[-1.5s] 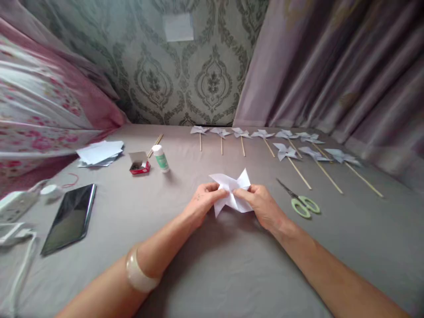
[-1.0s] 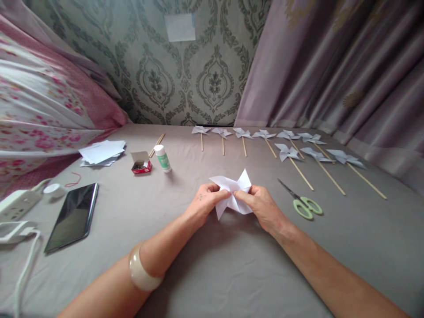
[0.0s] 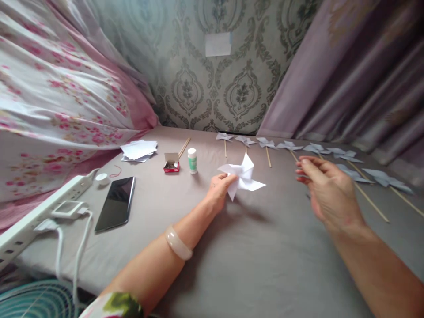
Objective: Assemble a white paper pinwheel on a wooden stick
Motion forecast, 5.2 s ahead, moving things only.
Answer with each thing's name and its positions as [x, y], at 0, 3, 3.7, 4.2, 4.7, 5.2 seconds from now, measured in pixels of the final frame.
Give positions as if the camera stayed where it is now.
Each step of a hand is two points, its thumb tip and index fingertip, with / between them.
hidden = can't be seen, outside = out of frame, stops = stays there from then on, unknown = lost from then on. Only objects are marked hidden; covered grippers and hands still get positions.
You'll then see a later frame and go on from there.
white paper pinwheel: [241, 177] [286, 204] [290, 204] [291, 205] [283, 206] [269, 185]
right hand: [300, 160]/[301, 162] [289, 209]/[285, 209] [291, 205]/[287, 207] [293, 205]/[286, 206] [285, 207]/[279, 208] [293, 196]/[283, 199]

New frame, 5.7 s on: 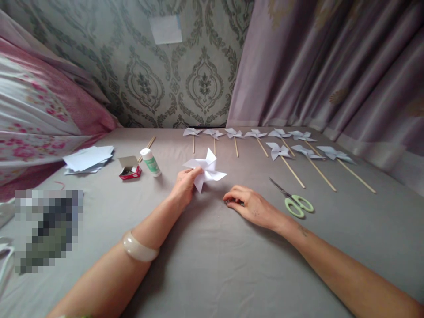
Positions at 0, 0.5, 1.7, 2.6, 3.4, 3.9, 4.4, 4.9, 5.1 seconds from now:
white paper pinwheel: [206, 170] [204, 168] [220, 175] [220, 177] [220, 177] [221, 178] [221, 178] [229, 181] [231, 183]
left hand: [205, 170]/[204, 172] [204, 170]/[202, 171] [219, 176]/[217, 178] [219, 179]/[216, 180] [218, 179]/[216, 181] [220, 179]/[217, 180] [222, 179]/[219, 181] [230, 185]/[228, 187] [233, 188]/[233, 188]
right hand: [228, 202]/[223, 203] [230, 204]/[230, 207] [223, 218]/[220, 218] [236, 207]/[232, 210] [236, 206]/[231, 210] [233, 209]/[229, 212] [228, 217]/[225, 222] [237, 190]/[235, 191] [236, 187]/[235, 188]

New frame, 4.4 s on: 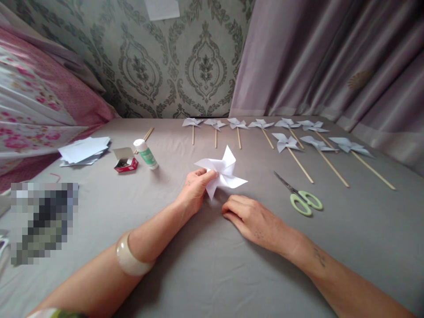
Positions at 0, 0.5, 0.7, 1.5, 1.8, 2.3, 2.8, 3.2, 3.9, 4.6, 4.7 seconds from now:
white paper pinwheel: [221, 172] [228, 176] [231, 179] [233, 178] [232, 177] [233, 177] [233, 177] [234, 176] [232, 178] [230, 183] [229, 184]
left hand: [220, 174]/[218, 176] [229, 180]/[228, 182] [233, 184]/[233, 184] [235, 185]/[238, 184] [236, 185]/[237, 184] [237, 185]/[238, 179] [236, 187]/[239, 180] [236, 185]/[237, 180] [238, 185]/[239, 180] [236, 187]/[234, 188] [235, 188]/[233, 190]
right hand: [227, 214]/[224, 220] [236, 187]/[234, 188] [235, 183]/[235, 184] [238, 183]/[236, 183] [237, 182]/[236, 184] [237, 182]/[236, 184] [237, 184]/[237, 187] [235, 184]/[235, 185] [234, 183]/[234, 185] [231, 185]/[231, 187] [231, 185]/[231, 188]

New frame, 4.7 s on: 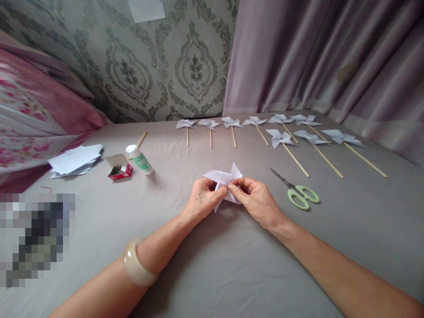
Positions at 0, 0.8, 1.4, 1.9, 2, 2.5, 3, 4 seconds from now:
white paper pinwheel: [225, 185] [226, 184] [227, 183] [229, 182] [229, 182] [230, 183] [230, 185] [234, 177]
small metal thumbtack: [227, 185] [228, 186] hidden hidden hidden hidden hidden [234, 177]
left hand: [232, 188]/[230, 190] [231, 190]/[229, 193] [234, 188]/[230, 184] [234, 185]/[231, 183] [233, 185]/[231, 183] [233, 186]/[231, 184] [234, 186]/[232, 184] [233, 181]/[230, 177]
right hand: [227, 186]/[228, 188] [228, 186]/[229, 189] [228, 185]/[229, 187] [231, 183]/[239, 178] [231, 182]/[242, 172] [230, 183]/[229, 184] [229, 184]/[228, 186] [235, 176]/[235, 176]

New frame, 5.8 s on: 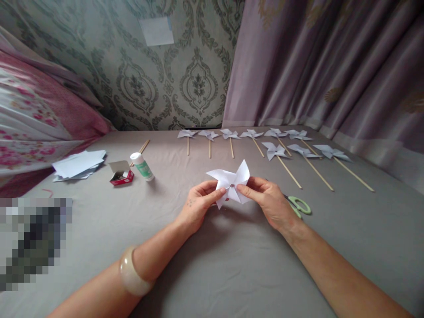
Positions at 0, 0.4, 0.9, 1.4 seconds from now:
white paper pinwheel: [231, 185] [234, 189] [235, 195] [232, 193]
left hand: [228, 189]/[228, 186] [228, 193]/[230, 190] [229, 198]/[234, 193] [229, 196]/[231, 199]
right hand: [236, 186]/[234, 183] [238, 189]/[239, 181] [238, 192]/[236, 192] [231, 196]/[235, 197]

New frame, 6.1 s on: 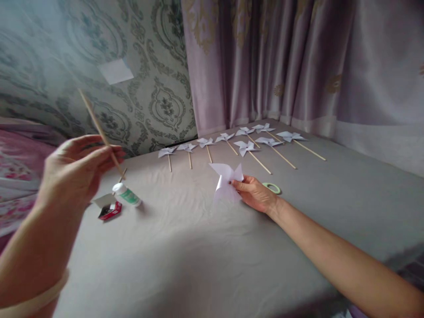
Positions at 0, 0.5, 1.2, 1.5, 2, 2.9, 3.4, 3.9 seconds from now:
white paper pinwheel: [228, 182] [234, 179] [213, 116] [212, 124] [212, 129] [213, 132] [207, 130] [202, 123]
wooden stick: [102, 133] [186, 178] [189, 153] [190, 142] [196, 138] [198, 137] [191, 139] [189, 137]
left hand: [120, 152]/[111, 141] [190, 169]/[192, 168] [189, 130]/[193, 128] [196, 131]/[198, 131] [201, 133]/[203, 129] [202, 135]/[204, 131] [199, 133]/[201, 129] [195, 133]/[197, 127]
right hand: [232, 183]/[229, 180] [237, 179]/[234, 175] [214, 108]/[217, 119] [208, 115]/[213, 130] [205, 121]/[210, 131] [205, 120]/[211, 134] [202, 122]/[210, 134] [200, 124]/[204, 123]

